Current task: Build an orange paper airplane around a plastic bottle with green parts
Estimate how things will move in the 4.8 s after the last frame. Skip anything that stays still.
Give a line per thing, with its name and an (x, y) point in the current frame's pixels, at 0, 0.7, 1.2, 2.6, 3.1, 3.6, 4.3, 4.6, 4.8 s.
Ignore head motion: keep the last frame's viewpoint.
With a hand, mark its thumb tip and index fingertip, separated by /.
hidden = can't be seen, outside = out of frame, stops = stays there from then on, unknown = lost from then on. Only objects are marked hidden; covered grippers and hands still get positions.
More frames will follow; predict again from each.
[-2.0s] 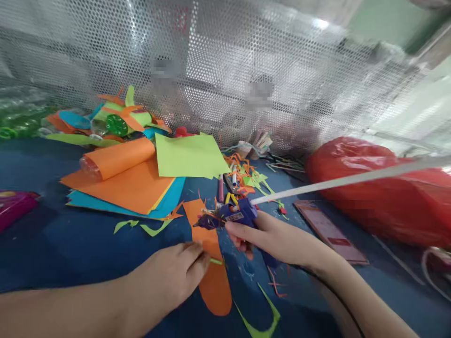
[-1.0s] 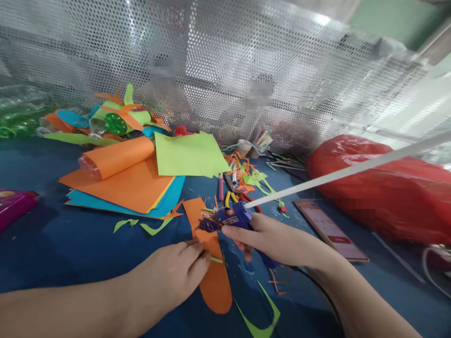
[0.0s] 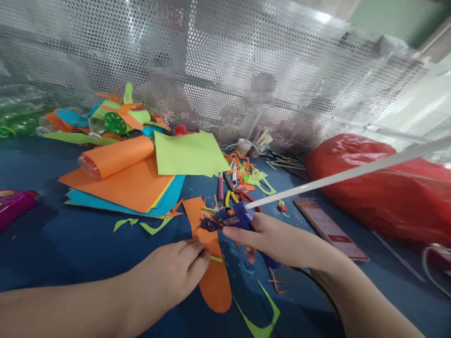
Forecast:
blue hot glue gun: (235, 218) (244, 216) (242, 218) (265, 207) stops
short thin green stick: (215, 258) (215, 259) (215, 259) (207, 235) (203, 231) (202, 234) (204, 235) stops
left hand: (193, 259)/(209, 253) (194, 262)/(210, 255) (194, 262)/(210, 255) (198, 234)/(200, 241) (195, 213)/(194, 224) (186, 222)/(196, 229) (198, 237)/(200, 246) stops
right hand: (221, 227)/(240, 249) (232, 227)/(259, 249) (230, 230)/(247, 245) (214, 237)/(209, 235) (210, 228)/(208, 231) (210, 230)/(207, 233) (211, 232)/(207, 236) (220, 220)/(216, 221) (215, 230)/(215, 230)

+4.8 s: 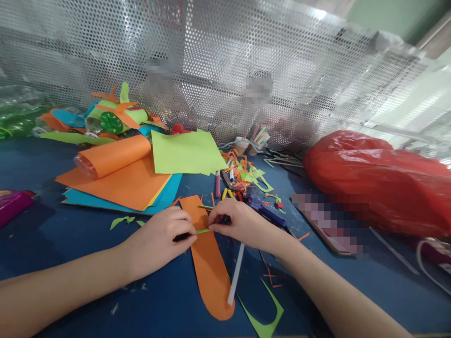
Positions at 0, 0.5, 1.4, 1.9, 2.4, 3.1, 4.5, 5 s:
blue hot glue gun: (258, 202) (258, 202) (258, 202) (258, 202) (257, 197) (256, 180) (228, 197) (230, 196)
rounded orange paper wing: (211, 273) (211, 273) (211, 274) (213, 274) (210, 256) (175, 224) (165, 215) (167, 214)
short thin green stick: (202, 231) (201, 231) (202, 232) (201, 232) (205, 215) (187, 189) (180, 182) (180, 182)
left hand: (195, 233)/(194, 242) (193, 229)/(199, 230) (194, 233)/(192, 245) (192, 231)/(194, 239) (194, 218)/(196, 216) (181, 189)/(184, 186) (176, 186)/(175, 184) (175, 186)/(174, 184)
right hand: (211, 226)/(211, 226) (210, 228)/(205, 229) (217, 229)/(209, 238) (211, 232)/(205, 227) (243, 196)/(243, 194) (257, 194)/(260, 186) (215, 205)/(216, 220) (216, 202)/(218, 222)

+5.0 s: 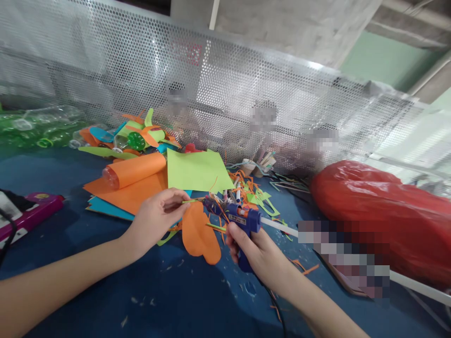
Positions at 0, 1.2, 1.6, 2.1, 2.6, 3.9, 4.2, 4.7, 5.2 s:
blue hot glue gun: (241, 218) (245, 215) (240, 223) (242, 220) (256, 207) (265, 220) stops
rounded orange paper wing: (194, 229) (194, 225) (198, 230) (197, 228) (196, 232) (202, 276) (202, 280) (203, 285) (206, 271)
short thin green stick: (195, 200) (193, 199) (194, 202) (193, 201) (195, 202) (213, 237) (212, 239) (212, 238) (210, 228)
left hand: (190, 204)/(189, 201) (190, 204)/(188, 201) (191, 207)/(191, 204) (191, 205)/(189, 203) (191, 204)/(190, 203) (202, 236)/(214, 238) (204, 237)/(210, 236) (205, 239)/(208, 240) (202, 227)/(208, 226)
right hand: (228, 222)/(227, 242) (230, 217)/(224, 225) (223, 229)/(218, 234) (227, 223)/(222, 231) (242, 214)/(244, 216) (222, 238)/(217, 242) (224, 242)/(216, 241) (219, 243)/(213, 244) (224, 234)/(212, 230)

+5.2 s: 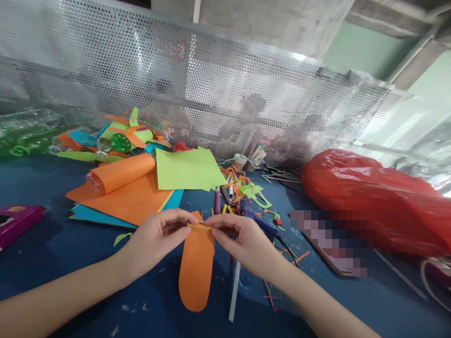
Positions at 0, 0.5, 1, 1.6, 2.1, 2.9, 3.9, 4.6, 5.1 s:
rounded orange paper wing: (197, 269) (193, 272) (193, 268) (190, 255) (174, 258) (189, 248) (160, 214) (146, 209) (146, 209)
rounded orange paper wing: (197, 218) (197, 218) (197, 218) (197, 218) (197, 218) (197, 218) (197, 218) (199, 237) (199, 237)
short thin green stick: (199, 226) (198, 228) (201, 225) (200, 222) (201, 216) hidden hidden hidden hidden
short thin green stick: (205, 224) (205, 224) (205, 224) (205, 224) (205, 224) (205, 224) (205, 224) (209, 234) (207, 219)
left hand: (191, 226)/(198, 224) (192, 227)/(195, 225) (191, 222)/(197, 220) (192, 216)/(194, 215) (190, 210)/(200, 225) (193, 212)/(193, 215) (165, 185)/(164, 184) (201, 275)/(204, 243) (199, 265)/(201, 248)
right hand: (214, 230)/(202, 228) (207, 232)/(201, 230) (218, 230)/(203, 226) (215, 221)/(203, 216) (210, 227)/(208, 231) (213, 221)/(208, 219) (207, 247)/(200, 229) (219, 231)/(214, 233) (218, 223)/(212, 223)

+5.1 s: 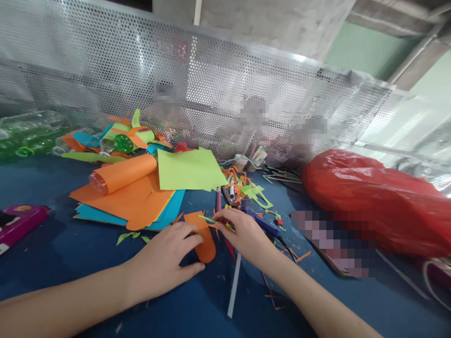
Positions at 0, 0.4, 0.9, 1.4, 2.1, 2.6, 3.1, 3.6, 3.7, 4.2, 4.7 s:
blue hot glue gun: (251, 214) (251, 214) (251, 214) (251, 214) (250, 203) (238, 211) (230, 226) stops
rounded orange paper wing: (201, 237) (201, 238) (205, 273) (211, 274) stops
short thin green stick: (208, 219) (210, 216) (199, 238) (203, 240) (200, 246) (208, 267) stops
left hand: (200, 264)/(202, 248) (204, 255)/(201, 262) (209, 307)/(201, 292) (194, 239)/(199, 244) (191, 240)/(195, 247) (185, 260)/(204, 258) (192, 269)/(206, 262) stops
right hand: (219, 223)/(213, 222) (221, 220)/(215, 219) (212, 236)/(207, 238) (217, 225)/(215, 225) (254, 213)/(257, 208) (226, 208)/(229, 233) (215, 231)/(229, 256) (216, 231)/(233, 258) stops

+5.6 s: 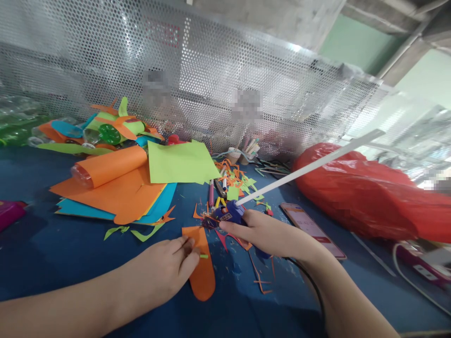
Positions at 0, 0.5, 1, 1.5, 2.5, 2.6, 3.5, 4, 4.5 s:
blue hot glue gun: (230, 213) (227, 215) (225, 214) (232, 214) (247, 203) (248, 204) stops
short thin green stick: (203, 256) (203, 256) (203, 256) (203, 256) (198, 242) (199, 234) (192, 221) (190, 226) (191, 228)
left hand: (183, 259)/(196, 253) (184, 258)/(197, 252) (183, 259)/(196, 252) (181, 257)/(195, 252) (184, 243)/(195, 240) (186, 237)/(195, 233) (176, 213)/(187, 215) (181, 218)/(186, 220) (187, 223)/(189, 224)
right hand: (218, 222)/(246, 242) (216, 222)/(244, 244) (213, 223)/(241, 242) (223, 222)/(249, 243) (251, 214)/(253, 204) (252, 211)/(253, 201) (203, 223)/(199, 224) (201, 226)/(199, 228) (200, 227)/(199, 230)

